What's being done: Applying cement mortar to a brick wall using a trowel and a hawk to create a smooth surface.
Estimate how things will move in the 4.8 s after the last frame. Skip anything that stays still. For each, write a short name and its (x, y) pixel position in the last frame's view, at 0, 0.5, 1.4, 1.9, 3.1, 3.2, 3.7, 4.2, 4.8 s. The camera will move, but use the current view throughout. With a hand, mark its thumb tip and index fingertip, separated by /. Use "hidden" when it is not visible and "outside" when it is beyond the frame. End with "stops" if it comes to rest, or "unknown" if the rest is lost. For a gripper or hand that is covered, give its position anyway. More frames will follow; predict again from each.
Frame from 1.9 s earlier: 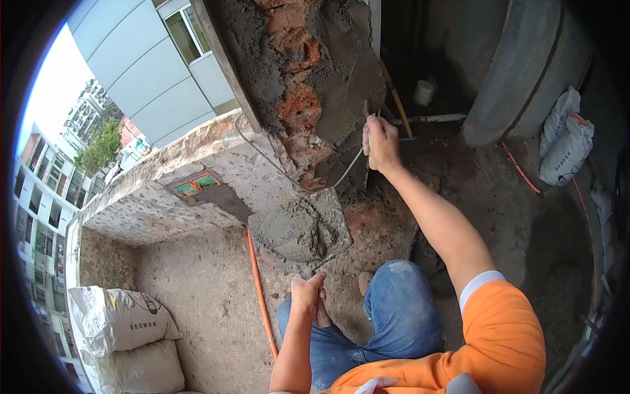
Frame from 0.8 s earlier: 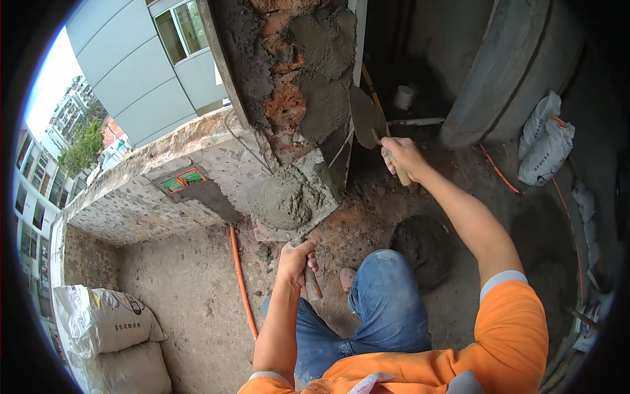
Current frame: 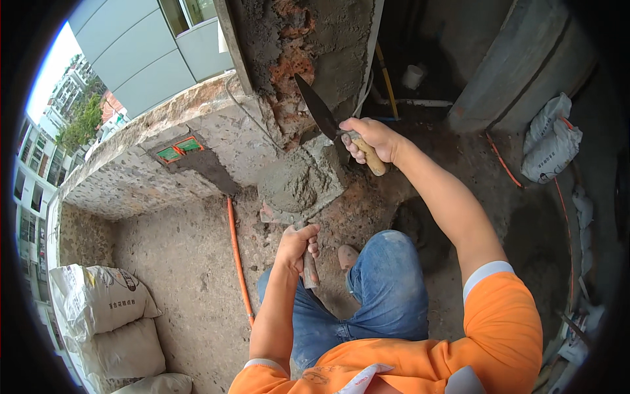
pointed steel trowel with wooden handle: (330, 120) (389, 169) (327, 149) (368, 109) outside outside (406, 17) (298, 8) (399, 53)
square mortar hawk with handle: (300, 183) (303, 180) (316, 171) (328, 148) (296, 179) (297, 179) (288, 190) (287, 175) (308, 158)
left hand: (319, 226)/(314, 230) (326, 223)/(321, 226) (337, 215)/(330, 221) (319, 203)/(309, 198) (317, 225)/(311, 237) (316, 226)/(311, 238) (309, 237)/(305, 247) (308, 222)/(303, 230) (323, 207)/(318, 210)
right hand: (342, 129)/(350, 143) (416, 188)/(426, 189) (349, 170)/(361, 171) (395, 119)/(405, 113) outside outside (395, 29)/(391, 40) (300, 29)/(299, 44) (423, 62)/(431, 71)

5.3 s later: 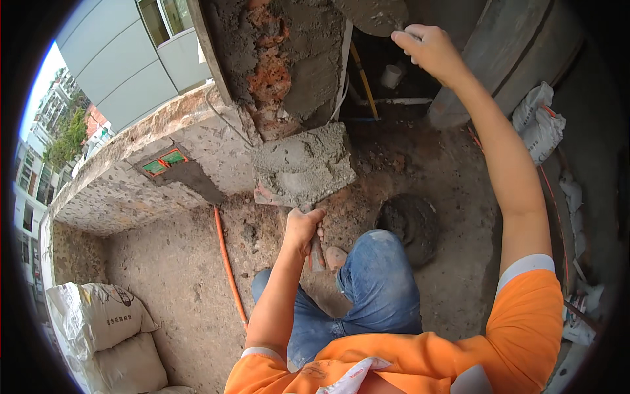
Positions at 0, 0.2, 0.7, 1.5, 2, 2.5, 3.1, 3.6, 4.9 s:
pointed steel trowel with wooden handle: (382, 16) (371, 124) (428, 232) (394, 232) (399, 201) (370, 161) (352, 96) outside outside
square mortar hawk with handle: (303, 167) (307, 161) (292, 205) (311, 214) (366, 206) (344, 160) (320, 131) (306, 166) (284, 159)
left hand: (323, 210)/(320, 217) (326, 202)/(321, 207) (300, 245)/(294, 252) (309, 251)/(303, 255) (363, 239)/(355, 240) (347, 211)/(338, 211) (319, 187)/(308, 188) (326, 220)/(319, 228) (310, 209)/(306, 218)
right hand: (392, 43)/(405, 53) (398, 145)/(407, 147) (435, 240)/(435, 239) (398, 244)/(399, 249) (395, 229)/(403, 221) (389, 188)/(394, 177) (392, 122)/(398, 108) outside outside

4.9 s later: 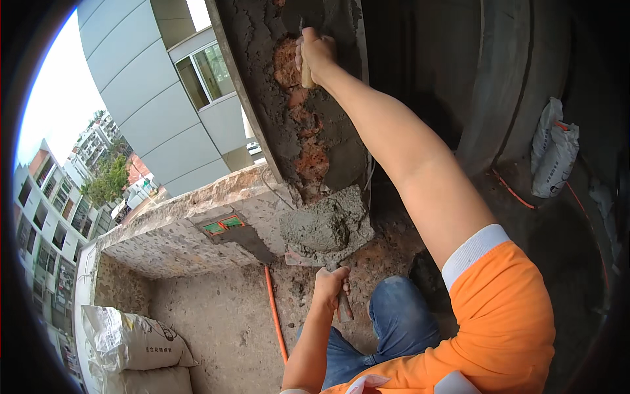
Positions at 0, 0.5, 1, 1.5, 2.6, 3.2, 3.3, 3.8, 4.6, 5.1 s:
pointed steel trowel with wooden handle: (303, 24) (303, 44) (357, 96) (385, 95) (354, 208) (361, 156) (359, 131) outside outside (336, 19)
square mortar hawk with handle: (326, 229) (321, 231) (319, 210) (334, 219) (343, 216) (335, 184) (343, 177) (318, 212) (299, 231) (300, 239)
left hand: (348, 267)/(345, 274) (343, 267)/(340, 274) (342, 245)/(340, 252) (355, 255)/(351, 263) (358, 262)/(353, 266) (332, 234)/(324, 229) (343, 237)/(333, 232) (337, 259)/(333, 265) (324, 274)/(320, 280) (326, 279)/(323, 284)
right hand: (302, 31)/(299, 43) (303, 54)/(300, 67) (364, 112)/(365, 127) (381, 124)/(390, 127) (381, 227)/(382, 216) (399, 167)/(402, 154) (392, 142)/(397, 129) outside outside (343, 26)/(339, 38)

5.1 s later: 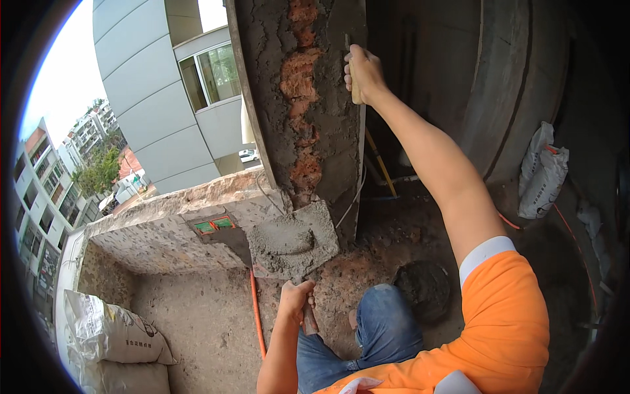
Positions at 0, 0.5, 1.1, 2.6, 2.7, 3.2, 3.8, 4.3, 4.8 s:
pointed steel trowel with wooden handle: (348, 37) (307, 102) (378, 39) (427, 305) (423, 306) (409, 301) (397, 276) (419, 298) (390, 146)
square mortar hawk with handle: (292, 242) (313, 217) (324, 223) (340, 295) (337, 293) (348, 295) (371, 289) (334, 324) (335, 212)
left hand: (314, 283)/(311, 287) (326, 259)/(322, 264) (334, 266)/(330, 268) (336, 323)/(331, 325) (333, 323)/(328, 324) (336, 321)/(331, 320) (359, 313)/(354, 311) (324, 352)/(317, 355) (334, 279)/(322, 286)
right hand: (353, 45)/(348, 56) (323, 107)/(322, 126) (394, 60)/(408, 65) (436, 312)/(439, 309) (428, 315)/(434, 315) (413, 309)/(413, 314) (390, 299)/(394, 292) (419, 315)/(425, 320) (444, 155)/(443, 145)

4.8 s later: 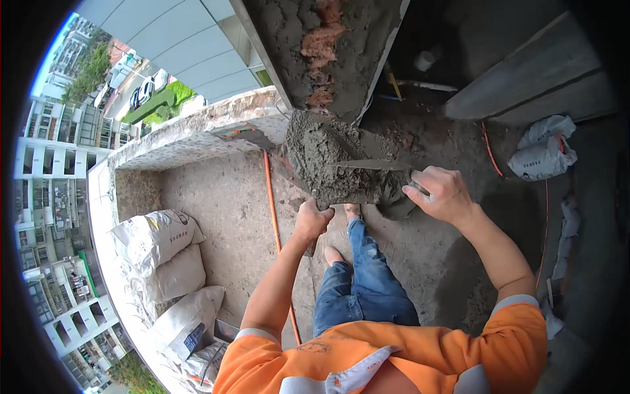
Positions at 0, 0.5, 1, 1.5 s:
pointed steel trowel with wooden handle: (382, 165) (409, 40) outside outside
square mortar hawk with handle: (340, 163) (379, 143) (333, 112) (326, 108)
left hand: (332, 213)/(324, 213) (365, 205)/(356, 208) (349, 172)/(343, 180) (338, 167)/(329, 175)
right hand: (410, 191)/(416, 180) (438, 68)/(449, 56) (403, 2)/outside outside

